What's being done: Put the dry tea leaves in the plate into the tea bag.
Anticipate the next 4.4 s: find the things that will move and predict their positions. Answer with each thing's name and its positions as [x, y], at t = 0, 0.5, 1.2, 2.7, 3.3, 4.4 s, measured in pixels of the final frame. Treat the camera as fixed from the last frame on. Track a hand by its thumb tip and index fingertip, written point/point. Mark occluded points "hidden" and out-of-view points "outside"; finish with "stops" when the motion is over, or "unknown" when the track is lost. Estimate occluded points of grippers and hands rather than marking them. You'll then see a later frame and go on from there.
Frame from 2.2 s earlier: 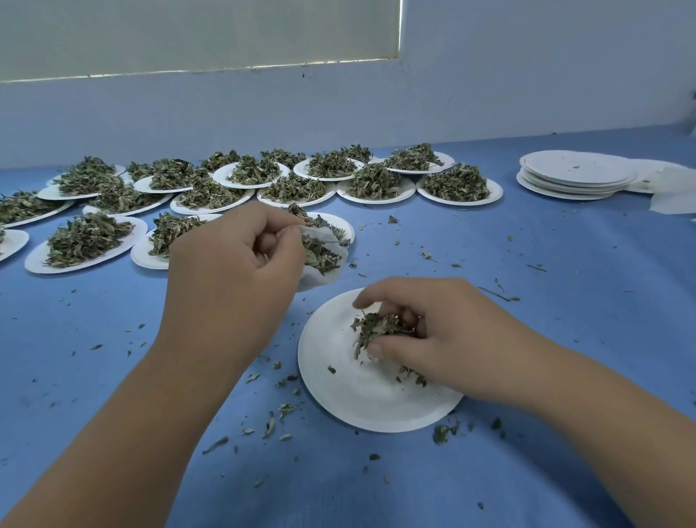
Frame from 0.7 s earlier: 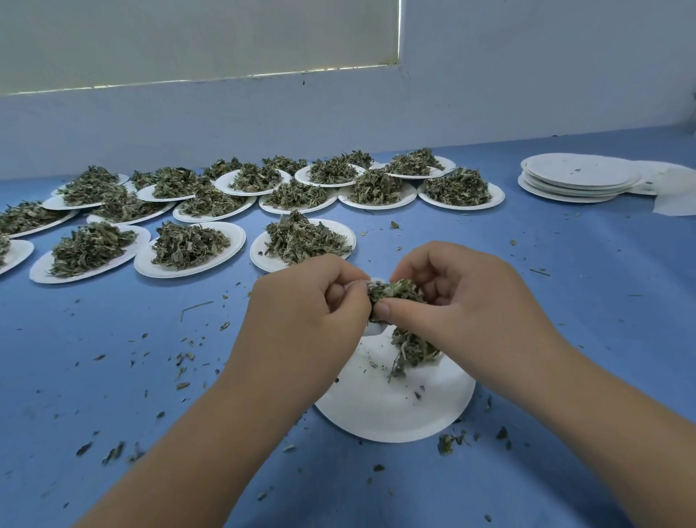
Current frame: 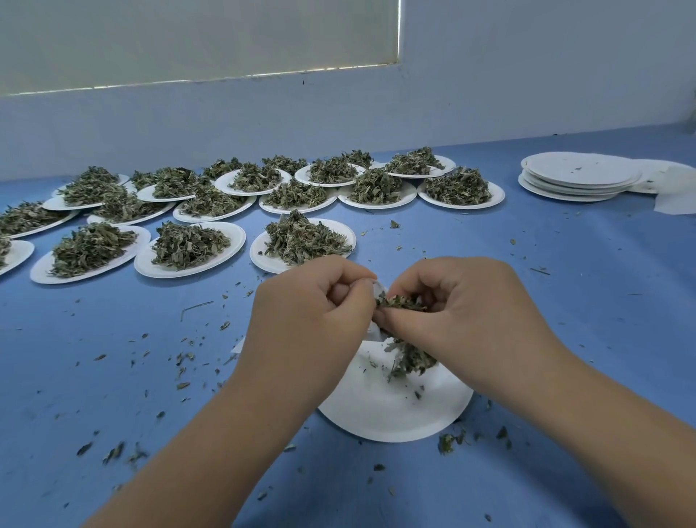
white drawstring tea bag: [372, 321] [268, 314] [371, 321] [381, 305] [375, 301] [351, 290]
small clump of dry tea leaves: [405, 327] [410, 337] [402, 336] [404, 343] [406, 352] [415, 356]
left hand: [364, 285]/[382, 295] [383, 294]/[398, 299] [368, 279]/[386, 284] [366, 273]/[384, 282] [361, 265]/[380, 269] [339, 244]/[357, 249]
right hand: [372, 315]/[381, 308] [386, 323]/[392, 331] [378, 306]/[370, 294] [382, 275]/[384, 274] [378, 306]/[391, 273] [412, 301]/[361, 286]

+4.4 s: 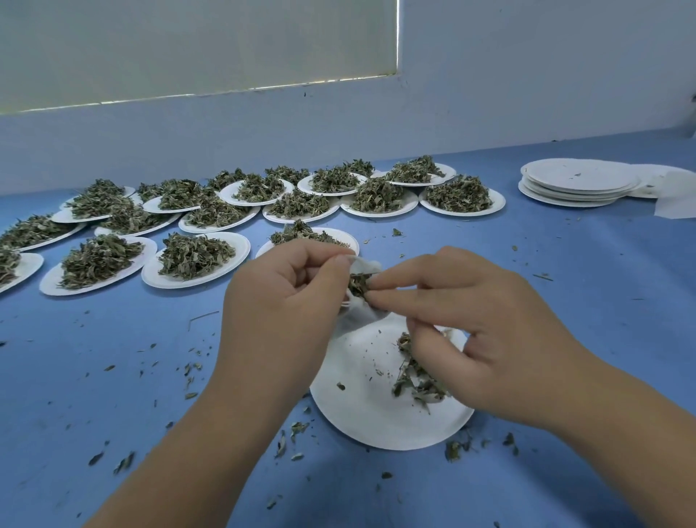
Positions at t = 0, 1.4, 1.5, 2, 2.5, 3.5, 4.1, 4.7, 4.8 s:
white drawstring tea bag: [357, 299] [322, 295] [317, 292] [323, 289] [330, 290] [347, 285] [386, 317] [390, 333] [392, 326]
small clump of dry tea leaves: [420, 372] [420, 372] [420, 372] [418, 369] [414, 373] [415, 368] [393, 317] [398, 320] [398, 339]
left hand: [345, 254]/[363, 259] [303, 232]/[320, 235] [294, 228]/[312, 229] [301, 238]/[322, 241] [306, 243]/[326, 244] [322, 251]/[338, 258] [366, 282]/[383, 289] [378, 290]/[397, 298] [378, 288]/[394, 297]
right hand: [417, 310]/[366, 295] [415, 404]/[383, 307] [418, 423]/[382, 314] [404, 392]/[375, 346] [388, 376]/[369, 366] [407, 356]/[401, 368] [398, 316]/[383, 299] [385, 326]/[385, 315] [392, 315]/[391, 303]

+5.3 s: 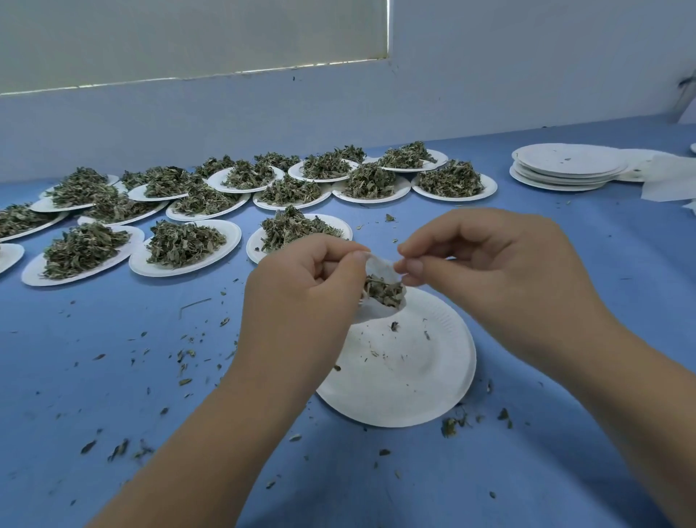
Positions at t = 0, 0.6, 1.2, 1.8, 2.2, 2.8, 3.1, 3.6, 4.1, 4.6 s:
white drawstring tea bag: [378, 292] [374, 289] [379, 295] [413, 324] [392, 307] [412, 316] [414, 320] [413, 320] [308, 294] [420, 310]
small clump of dry tea leaves: [383, 291] [379, 288] [383, 295] [388, 301] [391, 305] hidden hidden hidden hidden hidden
left hand: [359, 253]/[377, 258] [352, 249]/[371, 253] [362, 258]/[380, 261] [399, 284]/[427, 292] [378, 269]/[400, 279] [398, 284]/[429, 288] [405, 287]/[434, 291] [412, 282]/[439, 288] [425, 288]/[453, 295] [421, 277]/[449, 281]
right hand: [405, 266]/[405, 255] [384, 319]/[388, 335] [385, 281]/[392, 284] [374, 312]/[385, 299] [388, 330]/[357, 278] [382, 297]/[375, 287] [388, 305]/[383, 300] [389, 304]/[386, 301] [398, 311]/[394, 302] [394, 300]/[386, 303]

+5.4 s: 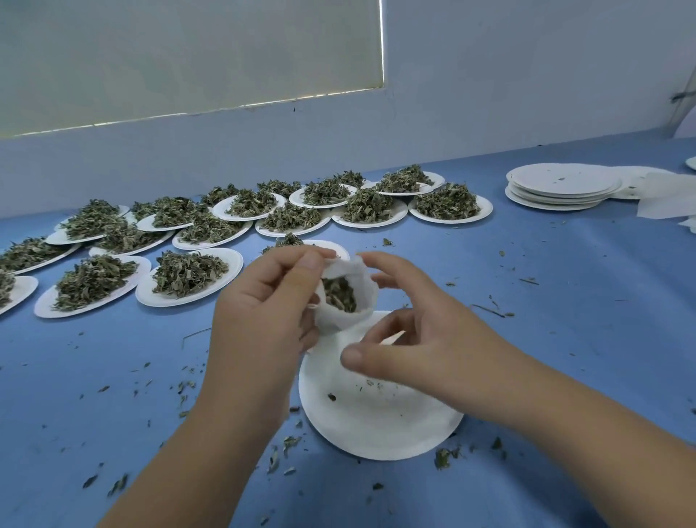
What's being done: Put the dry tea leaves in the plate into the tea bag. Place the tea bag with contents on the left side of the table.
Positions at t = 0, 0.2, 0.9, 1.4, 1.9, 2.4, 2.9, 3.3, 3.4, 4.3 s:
white drawstring tea bag: [344, 296] [392, 325] [310, 234] outside outside outside outside outside outside hidden
white paper plate: [382, 385] [382, 385] [382, 385] [382, 385] [382, 385] [382, 385] [382, 385] [382, 385] [382, 385] [411, 380]
small clump of dry tea leaves: [339, 293] [387, 321] hidden hidden hidden hidden hidden hidden hidden hidden
left hand: [323, 259]/[339, 262] [373, 290]/[391, 289] [346, 300]/[340, 255] outside outside outside outside outside outside [326, 341]/[318, 317]
right hand: [342, 359]/[349, 252] [342, 338]/[336, 284] [329, 268]/[324, 235] outside outside outside outside outside outside [455, 332]/[442, 317]

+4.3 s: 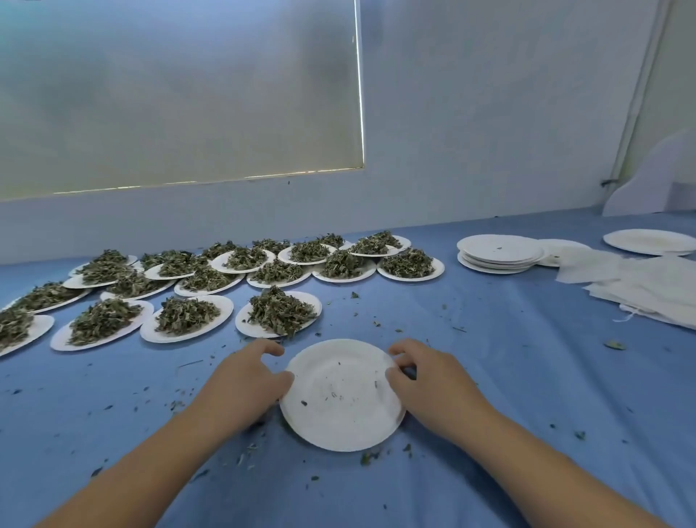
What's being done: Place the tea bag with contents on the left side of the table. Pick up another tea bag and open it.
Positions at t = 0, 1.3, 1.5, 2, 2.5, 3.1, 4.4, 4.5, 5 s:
white paper plate: [343, 394] [499, 246] stops
white drawstring tea bag: hidden hidden hidden hidden [662, 277] [582, 263] [293, 400] [284, 398] [266, 401]
left hand: [291, 371]/[287, 352] [384, 323]/[393, 317] [386, 323]/[395, 316] [392, 323]/[402, 318] [390, 327]/[402, 322] [394, 326]/[403, 317] [265, 373]/[279, 377] [257, 372]/[272, 376] [244, 361]/[244, 375]
right hand: [388, 366]/[381, 354] [520, 261]/[518, 258] [517, 262]/[525, 259] [585, 276]/[599, 269] [638, 306]/[649, 300] [579, 244]/[581, 249] [336, 307]/[336, 312] [336, 304]/[337, 309] [321, 307]/[321, 308]

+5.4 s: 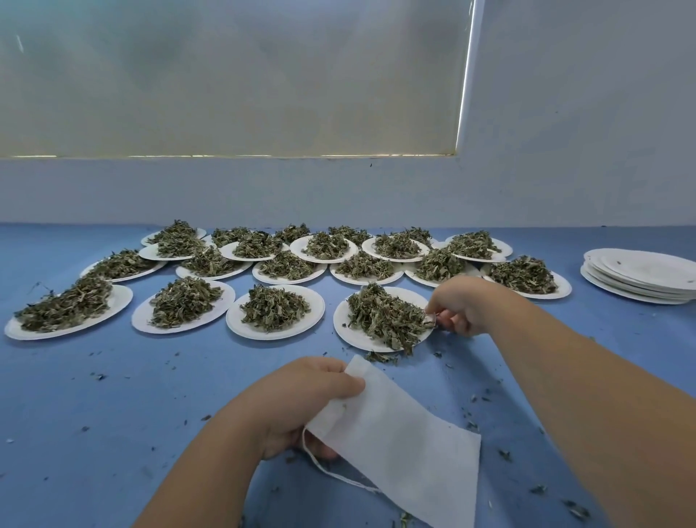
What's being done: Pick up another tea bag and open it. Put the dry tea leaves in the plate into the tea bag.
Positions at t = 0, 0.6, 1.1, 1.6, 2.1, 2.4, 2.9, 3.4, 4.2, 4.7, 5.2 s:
white drawstring tea bag: [400, 441] [377, 424] [342, 393] [354, 372] [396, 304] [424, 328] [413, 316] [398, 326] [405, 329] [400, 319] [422, 316]
paper plate heaped with dry tea leaves: [384, 318] [462, 324] [519, 401] [501, 435] [487, 446] stops
left hand: [360, 384]/[367, 395] [337, 381]/[334, 385] [313, 356]/[313, 364] [320, 324]/[334, 329] [376, 274]/[371, 305] [409, 305]/[400, 323] [411, 316]/[396, 332] [416, 316]/[398, 333] [408, 327]/[395, 338] [368, 314]/[372, 310] [390, 313]/[395, 297]
right hand: [435, 318]/[436, 319] [511, 327]/[515, 325] [547, 372]/[542, 375] [531, 384]/[518, 386] [511, 378]/[502, 377] [498, 346]/[494, 354] [415, 299]/[410, 290] [411, 303]/[404, 316] [411, 307]/[406, 307] [421, 323]/[411, 295] [426, 326]/[414, 305]

